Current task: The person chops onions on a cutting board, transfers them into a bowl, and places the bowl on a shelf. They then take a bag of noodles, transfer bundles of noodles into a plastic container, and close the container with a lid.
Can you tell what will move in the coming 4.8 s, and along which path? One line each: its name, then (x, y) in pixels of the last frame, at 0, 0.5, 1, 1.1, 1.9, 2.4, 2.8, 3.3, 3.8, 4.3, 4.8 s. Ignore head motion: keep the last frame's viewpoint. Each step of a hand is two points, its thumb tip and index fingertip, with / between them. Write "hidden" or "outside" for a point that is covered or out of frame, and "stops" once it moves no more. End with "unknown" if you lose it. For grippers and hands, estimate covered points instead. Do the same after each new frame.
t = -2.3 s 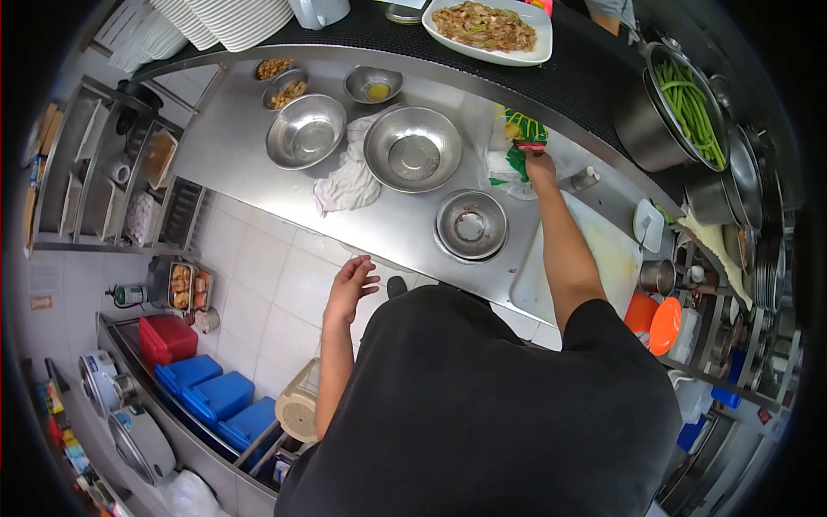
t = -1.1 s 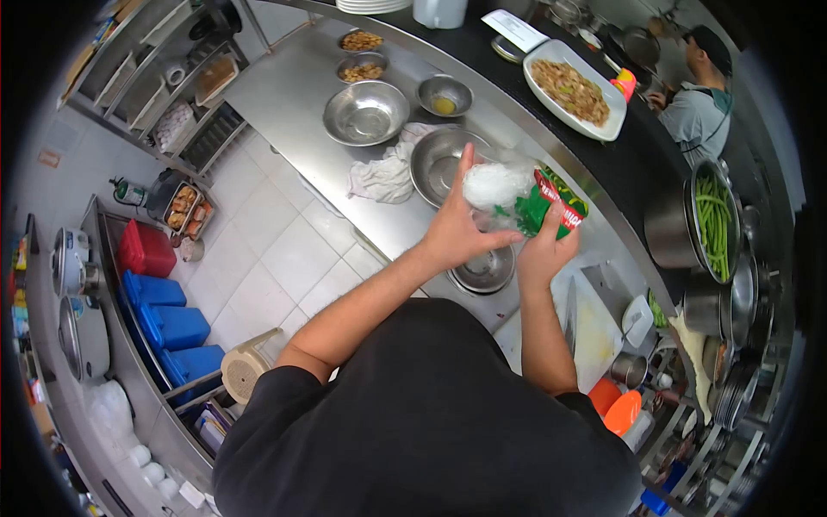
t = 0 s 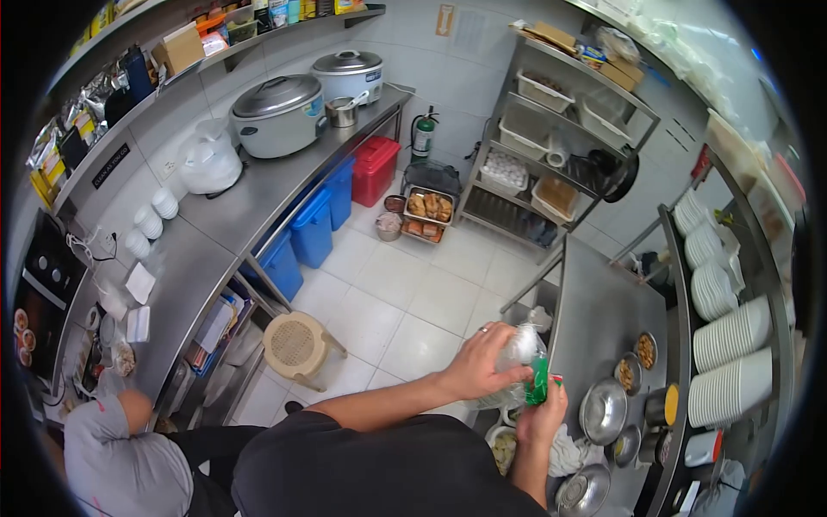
clear plastic noodle bag with green top: (523, 366) (598, 278) (644, 273) (649, 272) (645, 258) (642, 267) (641, 270) (632, 286) (634, 287) (645, 261) (641, 286)
left hand: (528, 372)/(517, 334) (602, 282)/(592, 253) (647, 264)/(649, 243) (652, 265)/(654, 245) (656, 243)/(652, 259) (656, 267)/(657, 273) (656, 263)/(655, 269) (658, 265)/(658, 270) (660, 263)/(660, 268) (659, 257)/(661, 268) (649, 281)/(648, 290)
right hand: (551, 376)/(545, 374) (623, 297)/(615, 293) (655, 289)/(650, 284) (663, 289)/(656, 285) (651, 270)/(659, 259) (667, 247)/(660, 265) (661, 252)/(654, 265) (634, 292)/(641, 290) (632, 288)/(634, 287) (682, 259)/(690, 266) (656, 287)/(669, 303)

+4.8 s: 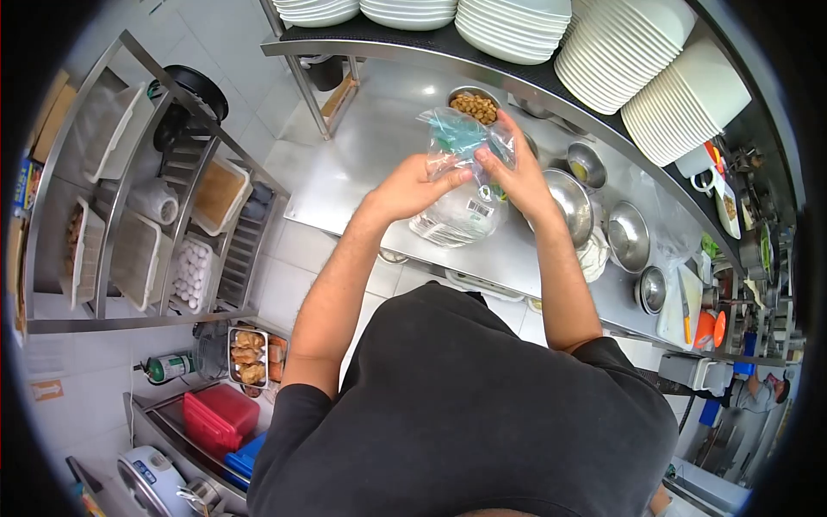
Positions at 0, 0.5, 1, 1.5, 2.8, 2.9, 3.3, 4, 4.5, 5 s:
clear plastic noodle bag with green top: (463, 184) (456, 198) (443, 196) (205, 273) (144, 256) (145, 255) (164, 265) (209, 217) (315, 164) (337, 145)
clear plastic container: hidden hidden hidden hidden hidden hidden (71, 92) (374, 212) (449, 198) (451, 203)
blue-rimmed container lid: hidden hidden hidden hidden hidden hidden (109, 51) (360, 166) (456, 191) (453, 194)
left hand: (470, 176)/(473, 167) (472, 200)/(452, 119) (454, 184)/(445, 159) (206, 266)/(211, 255) (137, 263)/(140, 263) (137, 260)/(140, 260) (153, 268)/(157, 267) (184, 204)/(190, 197) (263, 138)/(269, 137) (309, 110)/(312, 116)
right hand: (478, 154)/(499, 119) (479, 142)/(475, 143) (445, 153)/(446, 162) (188, 252)/(167, 229) unknown

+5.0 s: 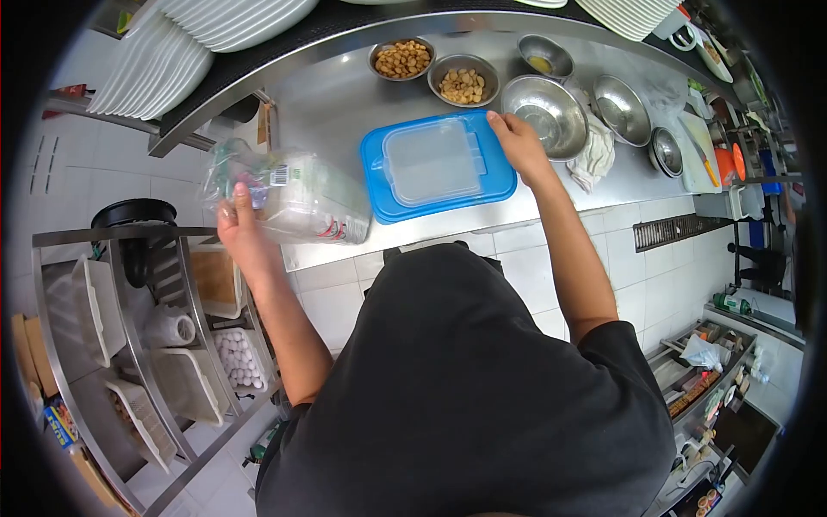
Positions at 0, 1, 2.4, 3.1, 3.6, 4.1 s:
clear plastic noodle bag with green top: (291, 196) (266, 182) (278, 179) (283, 174) (284, 174) (260, 173)
clear plastic container: (437, 168) (418, 163) (408, 186) (420, 174) stops
blue-rimmed container lid: (437, 164) (397, 161) (401, 156) (518, 76) (565, 219) (518, 182)
left hand: (238, 186)/(246, 186) (243, 160)/(252, 176) (257, 165)/(262, 167) (247, 159)/(241, 193) (231, 167)/(238, 175) (248, 176)/(212, 157)
right hand: (490, 114)/(490, 122) (424, 232)/(390, 209) (424, 192)/(405, 181) (579, 103)/(587, 92) (606, 239)/(606, 236) (559, 210)/(565, 222)

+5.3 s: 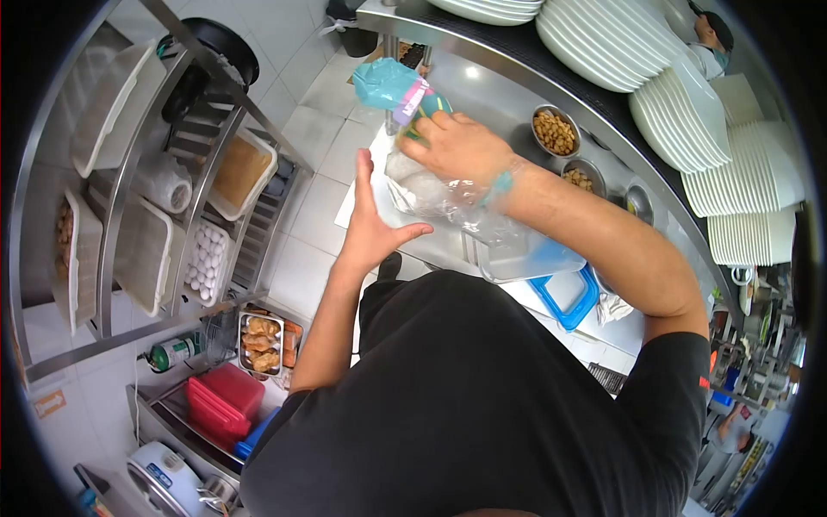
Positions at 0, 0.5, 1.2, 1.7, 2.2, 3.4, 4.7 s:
clear plastic noodle bag with green top: (426, 162) (444, 159) (396, 153) (405, 154) (427, 174) (451, 159) (415, 170)
white vermicelli bundles: (413, 178) (430, 168) (620, 207) (529, 222) (520, 205) stops
white vermicelli bundles: hidden hidden hidden hidden hidden (296, 109) (598, 162)
left hand: (433, 230)/(361, 149) (434, 201)/(402, 135) (405, 211)/(379, 171) (414, 218)/(384, 172) (404, 218)/(390, 178) (426, 217)/(405, 131) (386, 194)/(363, 141)
right hand: (445, 180)/(411, 144) (461, 182)/(438, 136) (586, 223)/(629, 194) (515, 241)/(548, 226) (545, 174)/(560, 167) (439, 198)/(439, 134) (584, 235)/(605, 174)

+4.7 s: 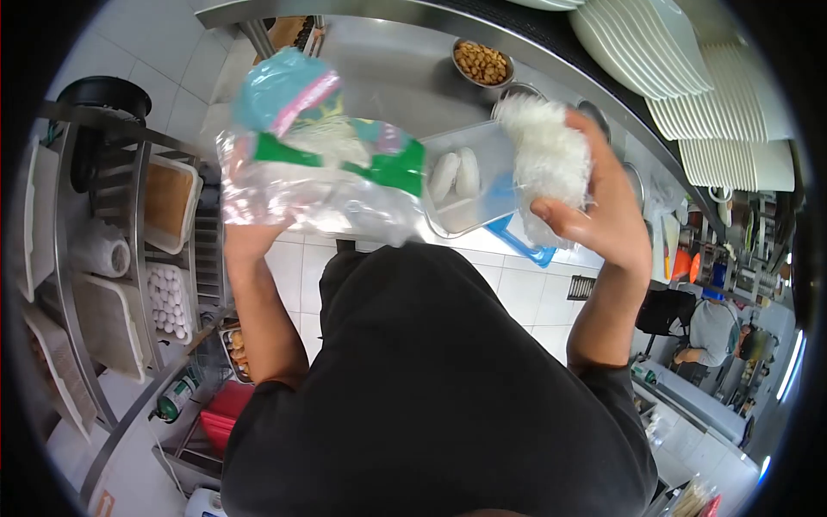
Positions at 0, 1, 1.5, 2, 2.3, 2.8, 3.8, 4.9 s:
clear plastic noodle bag with green top: (320, 162) (318, 123) (322, 117) (295, 115) stops
white vermicelli bundles: (545, 162) (424, 160) (425, 176) (439, 173) (446, 177) (445, 197) (444, 222) (435, 212)
left hand: (297, 199)/(257, 147) (304, 176)/(275, 131) (304, 167)/(276, 124) (283, 234)/(134, 232) (464, 244)/(471, 224) (452, 225)/(462, 211) (435, 234)/(441, 200) (435, 243)/(429, 169)
right hand: (536, 206)/(553, 117) (415, 180)/(451, 149) (436, 216)/(437, 167) (435, 178)/(450, 160) (443, 166)/(463, 160) (446, 181)/(464, 153) (438, 216)/(429, 200) (436, 207)/(435, 173)

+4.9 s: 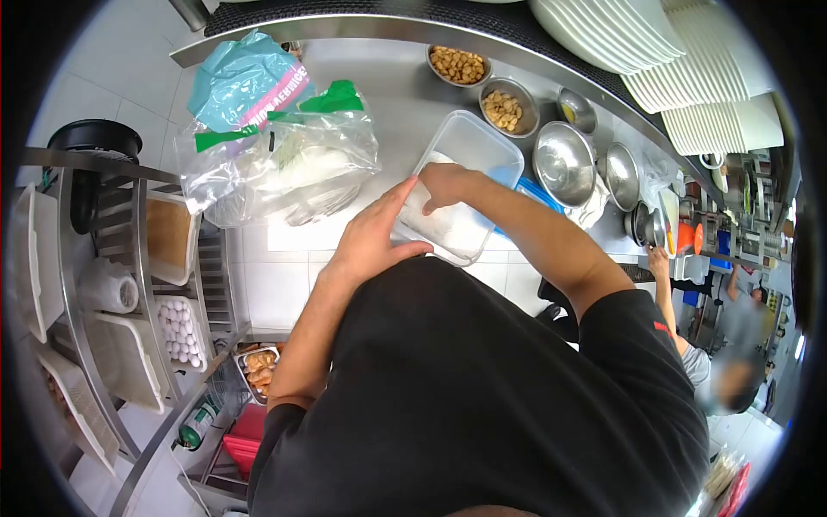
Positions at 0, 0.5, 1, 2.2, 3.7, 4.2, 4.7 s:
clear plastic noodle bag with green top: (278, 140) (278, 140) (281, 147) (298, 143) (326, 196) stops
white vermicelli bundles: (429, 217) (435, 197) stops
large bunch of white vermicelli bundles: hidden hidden hidden (271, 145) (653, 97) (676, 74) (689, 63)
small white vermicelli bundle: hidden hidden hidden hidden hidden (397, 100) (336, 68)
left hand: (430, 248)/(415, 176) (373, 274)/(359, 222) (297, 243)/(268, 194) (324, 208)/(282, 170) (418, 188)/(407, 70) (445, 147)/(385, 46) (344, 90)/(352, 26)
right hand: (430, 212)/(425, 178) (706, 388)/(701, 345) (412, 169)/(376, 127) (308, 176)/(268, 111) (633, 186)/(658, 66) (649, 143)/(642, 28) (731, 91)/(697, 37)

